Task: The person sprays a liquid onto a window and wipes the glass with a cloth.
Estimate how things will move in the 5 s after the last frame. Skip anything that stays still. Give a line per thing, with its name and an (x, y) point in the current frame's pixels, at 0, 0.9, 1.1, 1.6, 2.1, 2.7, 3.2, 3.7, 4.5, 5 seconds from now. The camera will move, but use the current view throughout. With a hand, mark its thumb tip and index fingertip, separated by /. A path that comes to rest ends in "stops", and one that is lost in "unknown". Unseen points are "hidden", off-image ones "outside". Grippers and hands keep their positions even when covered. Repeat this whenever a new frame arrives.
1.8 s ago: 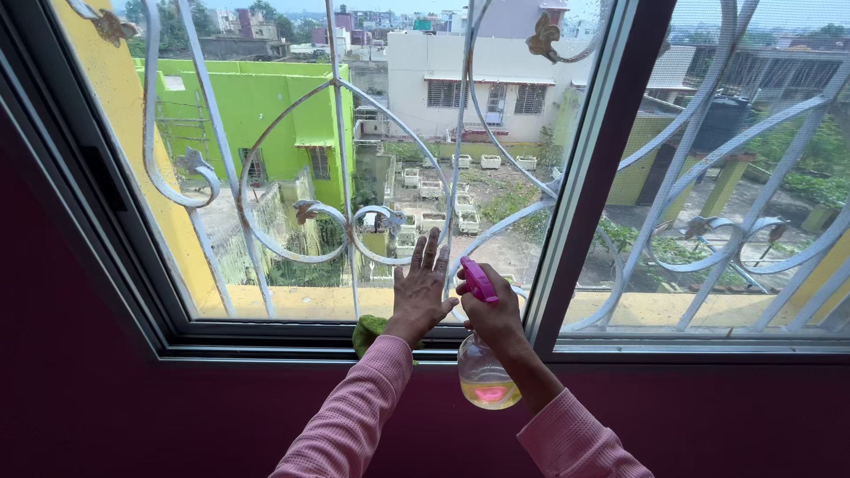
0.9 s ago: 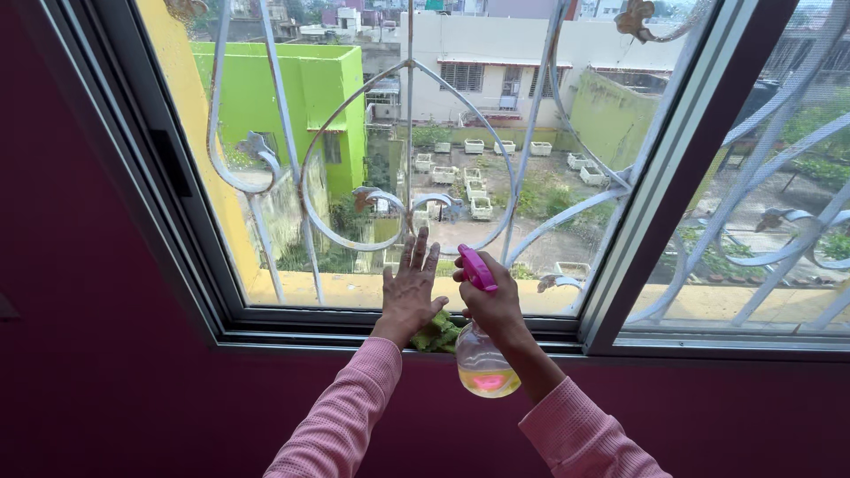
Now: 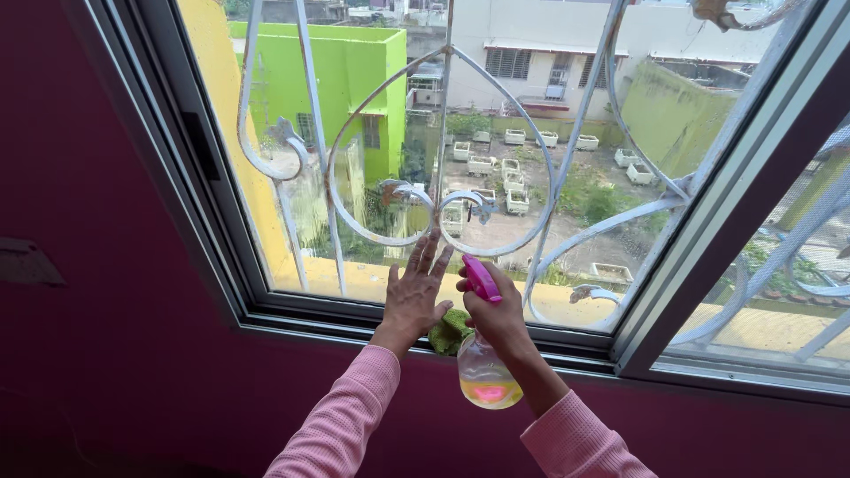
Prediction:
clear spray bottle with pink trigger: (487, 355) (444, 350) (419, 350) (375, 359) (345, 371) (346, 366) (345, 371) (347, 375) (343, 383) (333, 392)
left hand: (451, 308)/(450, 244) (376, 306)/(364, 245) (364, 313)/(355, 252) (343, 320)/(340, 260) (338, 316)/(340, 256) (330, 320)/(330, 258) (332, 322)/(330, 260) (331, 320)/(330, 260) (322, 327)/(321, 267) (319, 328)/(318, 271)
right hand: (467, 293)/(465, 269) (421, 293)/(414, 270) (395, 292)/(390, 269) (354, 302)/(350, 281) (331, 308)/(332, 291) (334, 304)/(332, 289) (332, 309)/(330, 295) (333, 311)/(332, 301) (329, 320)/(327, 310) (324, 324)/(322, 315)

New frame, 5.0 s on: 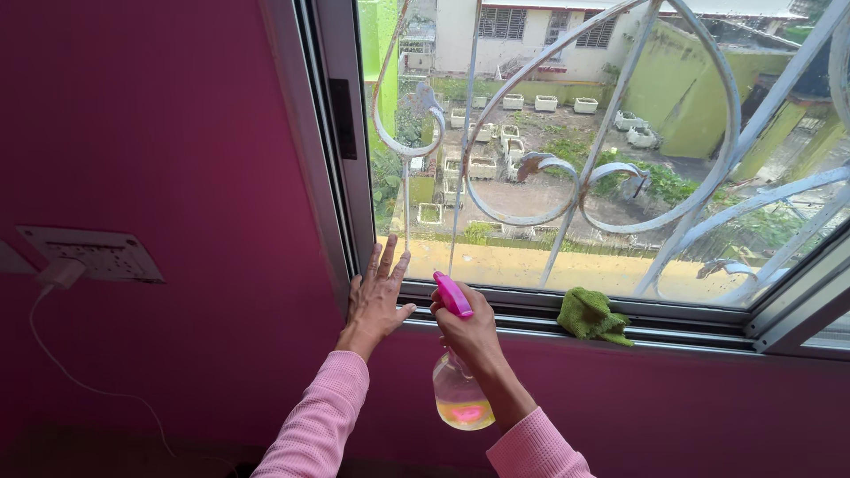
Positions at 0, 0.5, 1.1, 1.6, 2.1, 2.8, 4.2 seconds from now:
clear spray bottle with pink trigger: (461, 376) (458, 390) (461, 396) (460, 394) (467, 388) (501, 388) (518, 396)
left hand: (413, 311)/(407, 252) (415, 318)/(402, 269) (417, 319)/(406, 266) (419, 319)/(408, 267) (424, 310)/(405, 257) (449, 308)/(427, 248) (459, 314)/(438, 255)
right hand: (441, 307)/(435, 298) (440, 320)/(438, 315) (443, 325)/(439, 316) (443, 326)/(439, 316) (448, 321)/(443, 311) (478, 318)/(473, 314) (494, 327)/(489, 317)

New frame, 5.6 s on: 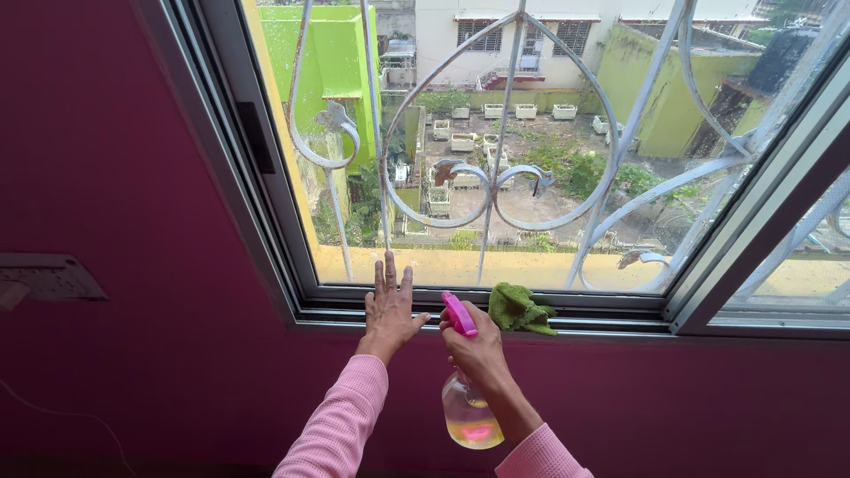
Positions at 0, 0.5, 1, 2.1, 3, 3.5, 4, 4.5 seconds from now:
clear spray bottle with pink trigger: (469, 393) (476, 393) (483, 390) (498, 388) (520, 384) (517, 382) (503, 385) (502, 386)
green cloth: (518, 309) (518, 309) (518, 309) (518, 309) (526, 303) (486, 306) (394, 308) (384, 303)
left hand: (428, 320)/(406, 265) (433, 318)/(411, 263) (441, 315)/(417, 260) (461, 316)/(439, 260) (502, 303)/(503, 274) (475, 311)/(478, 294) (375, 297)/(379, 290) (443, 301)/(430, 279)
right hand: (447, 328)/(443, 320) (455, 328)/(450, 321) (461, 326)/(457, 318) (478, 320)/(475, 312) (501, 319)/(497, 308) (500, 319)/(496, 307) (484, 320)/(480, 312) (482, 320)/(479, 313)

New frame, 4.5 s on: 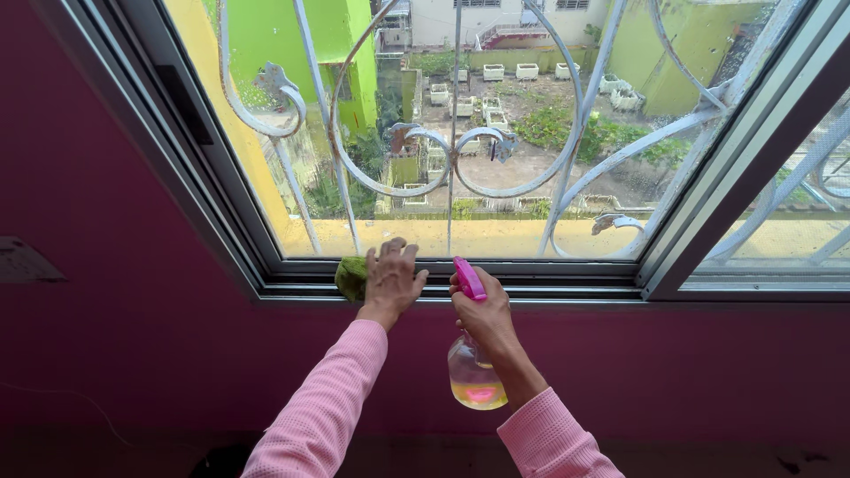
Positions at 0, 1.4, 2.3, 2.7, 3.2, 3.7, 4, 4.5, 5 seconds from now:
clear spray bottle with pink trigger: (475, 356) (486, 363) (506, 368) (521, 375) (537, 384) (539, 380) (528, 369) (507, 362) (514, 354)
left hand: (421, 273)/(408, 251) (444, 290)/(426, 233) (461, 291)/(439, 232) (470, 291)/(458, 236) (474, 291)/(460, 236) (482, 299)/(470, 242) (478, 301)/(471, 247) (475, 312)/(472, 255) (476, 310)/(470, 251)
right hand: (455, 291)/(452, 284) (466, 295)/(463, 288) (484, 300)/(483, 295) (497, 306)/(496, 301) (514, 314)/(510, 310) (517, 312)/(513, 306) (511, 304)/(507, 297) (494, 294)/(495, 289) (498, 291)/(497, 285)

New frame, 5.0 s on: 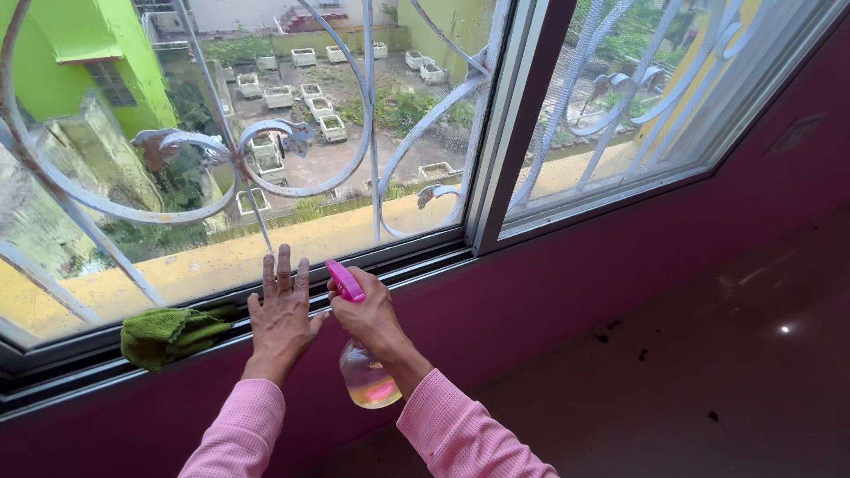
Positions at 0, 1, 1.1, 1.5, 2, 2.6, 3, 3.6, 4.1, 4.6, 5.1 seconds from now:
clear spray bottle with pink trigger: (365, 355) (397, 325) (398, 327) (404, 321) (399, 322) (409, 324) (411, 326) (423, 325) (432, 322) (440, 322) (451, 322)
left hand: (327, 318)/(305, 260) (338, 313)/(309, 261) (340, 316)/(310, 264) (343, 312)/(316, 260) (345, 312)/(319, 261) (350, 312)/(323, 262) (351, 299)/(320, 256) (365, 295)/(337, 249) (377, 294)/(348, 247) (383, 288)/(357, 246) (397, 284)/(373, 244)
right hand: (335, 296)/(333, 290) (353, 285)/(346, 277) (355, 289)/(348, 280) (357, 283)/(353, 276) (355, 288)/(347, 278) (360, 285)/(357, 276) (363, 286)/(359, 274) (378, 285)/(377, 278) (387, 280)/(385, 273) (396, 279)/(393, 270) (409, 278)/(406, 271)

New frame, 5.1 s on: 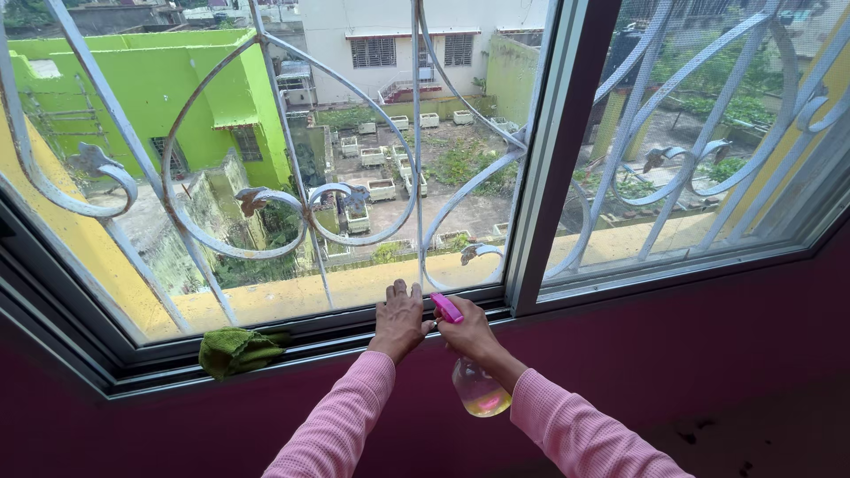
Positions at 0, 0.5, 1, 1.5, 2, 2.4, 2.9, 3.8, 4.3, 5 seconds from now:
clear spray bottle with pink trigger: (477, 370) (488, 371) (494, 375) (498, 374) (506, 376) (517, 376) (529, 380) (471, 338) (457, 325) (441, 296)
left hand: (431, 327)/(413, 287) (443, 324)/(425, 282) (452, 324)/(434, 282) (460, 323)/(440, 283) (467, 322)/(449, 279) (475, 321)/(457, 280) (486, 322)/(469, 283) (436, 300)/(423, 254) (443, 311)/(429, 278) (420, 267)/(416, 268)
right hand: (440, 322)/(438, 315) (453, 321)/(451, 314) (462, 322)/(461, 315) (467, 320)/(466, 311) (475, 320)/(476, 312) (490, 321)/(489, 315) (504, 324)/(503, 319) (443, 293)/(439, 273) (432, 288)/(435, 277) (430, 270)/(435, 263)

